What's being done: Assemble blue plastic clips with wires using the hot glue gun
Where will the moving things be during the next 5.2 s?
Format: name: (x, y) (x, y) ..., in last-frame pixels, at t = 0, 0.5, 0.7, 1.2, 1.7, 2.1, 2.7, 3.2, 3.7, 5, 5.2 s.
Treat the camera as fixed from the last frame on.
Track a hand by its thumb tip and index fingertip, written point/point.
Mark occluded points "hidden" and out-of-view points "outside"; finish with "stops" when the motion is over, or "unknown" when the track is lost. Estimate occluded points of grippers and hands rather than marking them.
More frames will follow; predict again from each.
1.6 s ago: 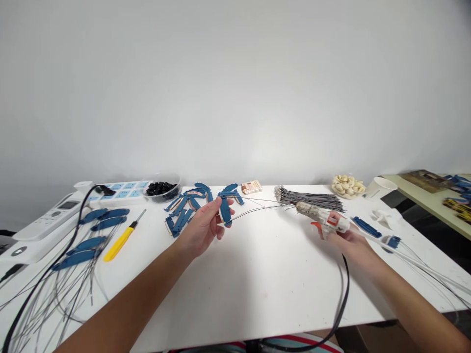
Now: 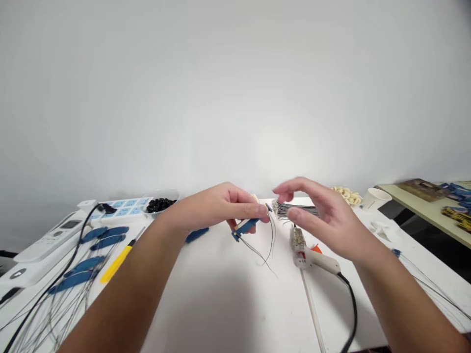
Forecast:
blue plastic clip with thin wires: (246, 226) (234, 174) (237, 179) (240, 177) (239, 178) (240, 177) (244, 177) (258, 169) (269, 178) (282, 186) (282, 188)
left hand: (267, 207)/(267, 224) (253, 162)/(241, 177) (259, 166)/(236, 182) (260, 170)/(234, 184) (259, 170)/(228, 188) (257, 167)/(232, 184) (261, 164)/(245, 179) (266, 157)/(267, 169) (284, 179)/(281, 174) (291, 208)/(290, 182) (290, 211)/(290, 181)
right hand: (286, 209)/(280, 197) (253, 193)/(251, 201) (251, 202)/(250, 209) (246, 202)/(248, 209) (243, 200)/(249, 210) (243, 198)/(250, 209) (257, 188)/(258, 196) (269, 192)/(268, 195) (281, 205)/(275, 212) (279, 214)/(269, 205) (273, 213)/(268, 204)

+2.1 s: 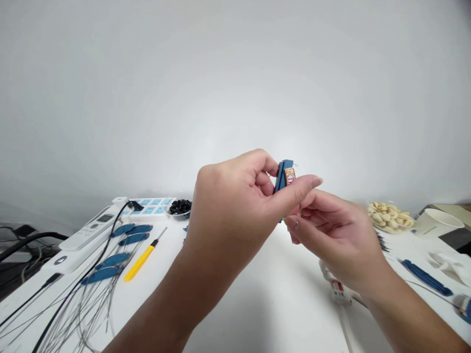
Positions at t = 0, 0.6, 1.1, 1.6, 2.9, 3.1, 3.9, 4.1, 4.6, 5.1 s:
blue plastic clip with thin wires: (284, 189) (291, 189) (310, 181) (337, 197) (363, 211) (366, 214) (365, 211) stops
left hand: (312, 179)/(277, 198) (323, 176)/(293, 192) (331, 167)/(323, 182) (373, 203)/(360, 193) (395, 252)/(403, 213) (390, 256)/(408, 213) (400, 255)/(420, 209) (405, 255)/(426, 211) (418, 254)/(415, 208) (406, 252)/(405, 207)
right hand: (287, 215)/(295, 230) (306, 204)/(306, 215) (321, 210)/(323, 215) (347, 232)/(349, 246) (346, 246)/(345, 238) (339, 245)/(344, 236) (369, 251)/(381, 261) (364, 250)/(394, 269) (365, 245)/(388, 271) (367, 248)/(387, 269)

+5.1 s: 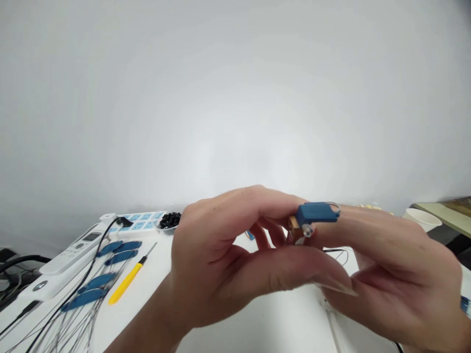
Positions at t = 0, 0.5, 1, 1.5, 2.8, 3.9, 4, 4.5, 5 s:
left hand: (330, 263)/(322, 224) (328, 264)/(324, 223) (325, 269)/(322, 218) (329, 269)/(325, 221) (327, 253)/(330, 209) (329, 270)/(320, 212) (329, 271)/(322, 212) (328, 266)/(323, 209) (326, 257)/(320, 209)
right hand: (322, 258)/(322, 278) (318, 254)/(303, 261) (314, 252)/(304, 256) (321, 256)/(326, 270) (304, 253)/(301, 255) (298, 256)/(296, 257) (300, 257)/(294, 255) (314, 252)/(305, 252) (313, 248)/(298, 255)

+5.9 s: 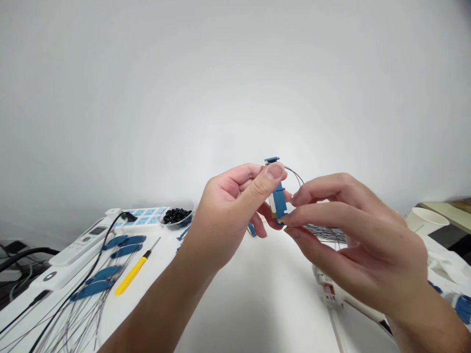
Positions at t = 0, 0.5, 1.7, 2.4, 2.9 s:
blue plastic clip with thin wires: (277, 193) (278, 193) (280, 198) (260, 267) (260, 289)
left hand: (284, 172)/(290, 182) (283, 170)/(290, 182) (289, 169)/(294, 188) (282, 252)/(270, 268) (276, 279)/(261, 281)
right hand: (297, 224)/(285, 226) (294, 227)/(290, 225) (297, 233)/(285, 236) (284, 279)/(274, 251) (277, 293)/(267, 285)

